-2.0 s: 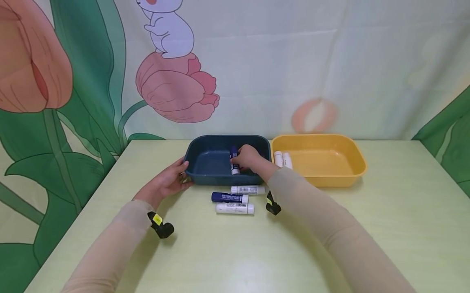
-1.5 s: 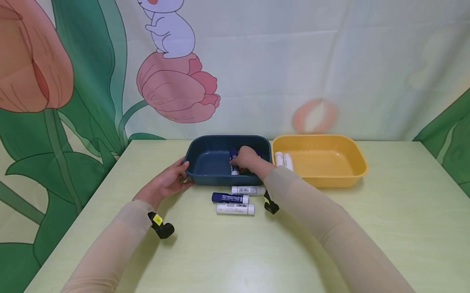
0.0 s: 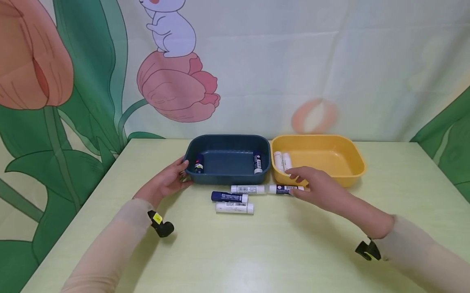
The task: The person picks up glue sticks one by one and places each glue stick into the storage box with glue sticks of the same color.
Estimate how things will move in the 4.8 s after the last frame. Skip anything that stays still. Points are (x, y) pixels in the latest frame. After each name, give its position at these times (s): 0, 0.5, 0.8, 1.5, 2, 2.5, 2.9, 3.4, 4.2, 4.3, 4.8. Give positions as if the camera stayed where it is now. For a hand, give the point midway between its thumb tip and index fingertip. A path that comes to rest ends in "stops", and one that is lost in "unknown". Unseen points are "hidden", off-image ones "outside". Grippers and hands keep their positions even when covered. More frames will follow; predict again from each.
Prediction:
blue glue stick with white ends: (286, 190) (286, 190) (286, 190) (281, 190) (281, 191) (288, 192) (287, 190) (271, 161) (242, 143) (240, 145) (237, 158)
right hand: (276, 179) (279, 189) (274, 187) (274, 185) (275, 186) (279, 190) (274, 185) (262, 159) (236, 142) (234, 143) (230, 160)

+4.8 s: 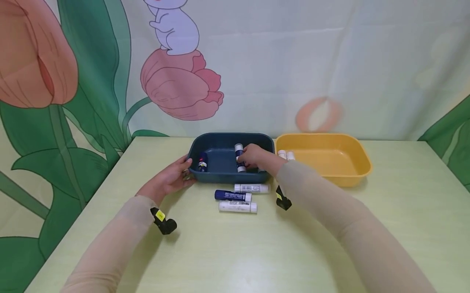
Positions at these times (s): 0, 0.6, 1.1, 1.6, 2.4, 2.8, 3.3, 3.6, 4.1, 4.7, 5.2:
blue glue stick with white ends: (240, 158) (238, 160) (254, 159) stops
white glue stick: (238, 207) (238, 207) (238, 207) (238, 207) (238, 207) (238, 207) (230, 207) (229, 206) (231, 206) (290, 195) (323, 167)
right hand: (233, 158) (233, 162) (239, 149) (262, 161) (252, 211) (242, 213) (232, 201) (232, 199) (236, 200) (278, 192) (304, 162)

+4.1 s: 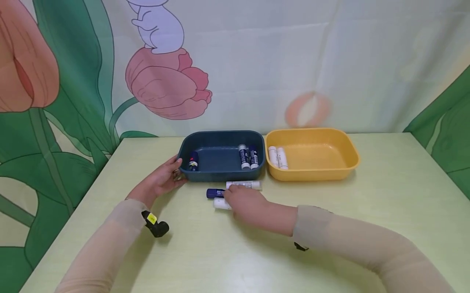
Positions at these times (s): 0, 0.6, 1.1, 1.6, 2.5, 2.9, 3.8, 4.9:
white glue stick: (223, 204) (280, 191) (311, 163) (314, 139) (292, 156) (290, 158) hidden (288, 157)
right hand: (228, 198) (269, 189) (293, 158) (296, 138) (278, 158) (277, 161) (262, 151) (220, 186)

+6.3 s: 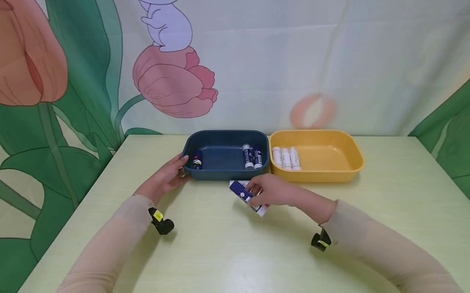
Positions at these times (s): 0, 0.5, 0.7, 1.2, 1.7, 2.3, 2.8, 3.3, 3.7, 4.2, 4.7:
blue glue stick with blue cap: (248, 198) (251, 171) (253, 159) (242, 134) (234, 135) (228, 152) (226, 158) (223, 159) (206, 159) stops
right hand: (241, 193) (243, 168) (245, 156) (234, 136) (227, 138) (222, 153) (221, 159) (221, 149) (240, 151) (246, 184) (239, 184)

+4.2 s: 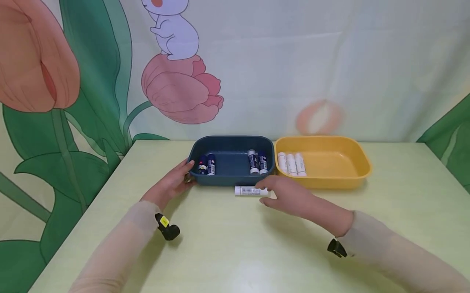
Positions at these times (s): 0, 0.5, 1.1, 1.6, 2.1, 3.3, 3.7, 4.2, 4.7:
white glue stick: (251, 190) (251, 190) (243, 190) (243, 192) (258, 192) (318, 163) (330, 145) (327, 137) (313, 156)
right hand: (251, 189) (243, 190) (246, 186) (246, 186) (255, 189) (302, 158) (313, 142) (309, 136) (299, 154)

